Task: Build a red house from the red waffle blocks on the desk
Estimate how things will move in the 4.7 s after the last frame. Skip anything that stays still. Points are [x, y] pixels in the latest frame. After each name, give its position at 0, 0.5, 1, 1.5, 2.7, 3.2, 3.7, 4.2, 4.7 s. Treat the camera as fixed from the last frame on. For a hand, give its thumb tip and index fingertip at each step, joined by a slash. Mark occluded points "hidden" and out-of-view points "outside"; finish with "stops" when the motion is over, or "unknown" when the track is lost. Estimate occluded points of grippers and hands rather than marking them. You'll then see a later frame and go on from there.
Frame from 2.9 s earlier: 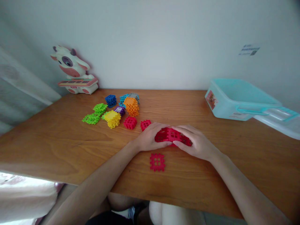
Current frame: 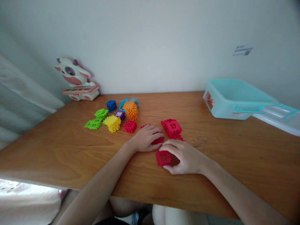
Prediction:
red waffle block assembly: [173, 130] [173, 130] [173, 130] [171, 130] [169, 134] [169, 134] [169, 135] [169, 135] [170, 132]
red square waffle tile: [164, 157] [179, 131] [185, 124] [179, 121] [181, 131] [181, 132] [180, 132] [181, 133] [182, 135]
left hand: [163, 144]/[163, 138] [165, 146]/[163, 139] [161, 138]/[158, 134] [160, 133]/[158, 130] [170, 141]/[166, 126] [172, 143]/[170, 128] [173, 143]/[170, 128] [162, 150]/[162, 125] [160, 143]/[159, 125]
right hand: [167, 164]/[160, 152] [179, 132]/[176, 122] [185, 127]/[181, 120] [169, 133]/[177, 118] [178, 129]/[178, 125] [177, 130]/[178, 128] [175, 128]/[176, 127] [188, 119]/[185, 121] [174, 136]/[173, 128]

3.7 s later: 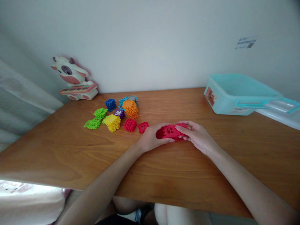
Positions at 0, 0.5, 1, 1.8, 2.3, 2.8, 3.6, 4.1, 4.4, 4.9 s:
red waffle block assembly: [170, 133] [169, 133] [170, 130] [176, 127] [174, 126] [174, 126] [176, 126] [174, 126] [173, 126] [172, 125]
red square waffle tile: [181, 129] [182, 131] [183, 132] [188, 130] [187, 130] [187, 130] [187, 129] [185, 131] [184, 131] [182, 132]
red square waffle tile: [152, 135] [152, 135] [152, 135] [145, 140] [156, 146] [175, 143] [189, 116] [189, 121] [186, 124] [186, 119]
left hand: [173, 141]/[171, 125] [163, 149]/[163, 123] [161, 141]/[159, 123] [151, 155]/[150, 137] [158, 152]/[162, 143] [170, 141]/[169, 135] [166, 138]/[167, 135] [166, 138]/[169, 131] [166, 138]/[172, 129] [168, 142]/[174, 127]
right hand: [176, 126]/[177, 124] [189, 116]/[186, 118] [175, 134]/[174, 126] [180, 137]/[179, 118] [179, 141]/[181, 116] [175, 140]/[171, 141] [176, 131]/[181, 113] [181, 121]/[183, 118] [179, 123]/[180, 120] [187, 119]/[183, 117]

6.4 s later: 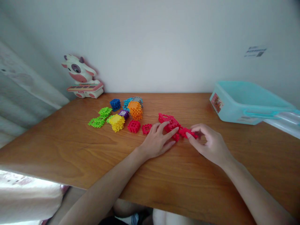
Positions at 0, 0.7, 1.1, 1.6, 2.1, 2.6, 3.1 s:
red square waffle tile: [189, 134] [189, 133] [186, 140] [186, 139] [186, 139] [185, 141] [182, 142]
right hand: [189, 135]/[191, 135] [186, 134]/[185, 126] [182, 139]/[181, 139] [183, 138]/[181, 138] [180, 137]/[180, 138] [176, 139]/[177, 135] [183, 135]/[180, 134]

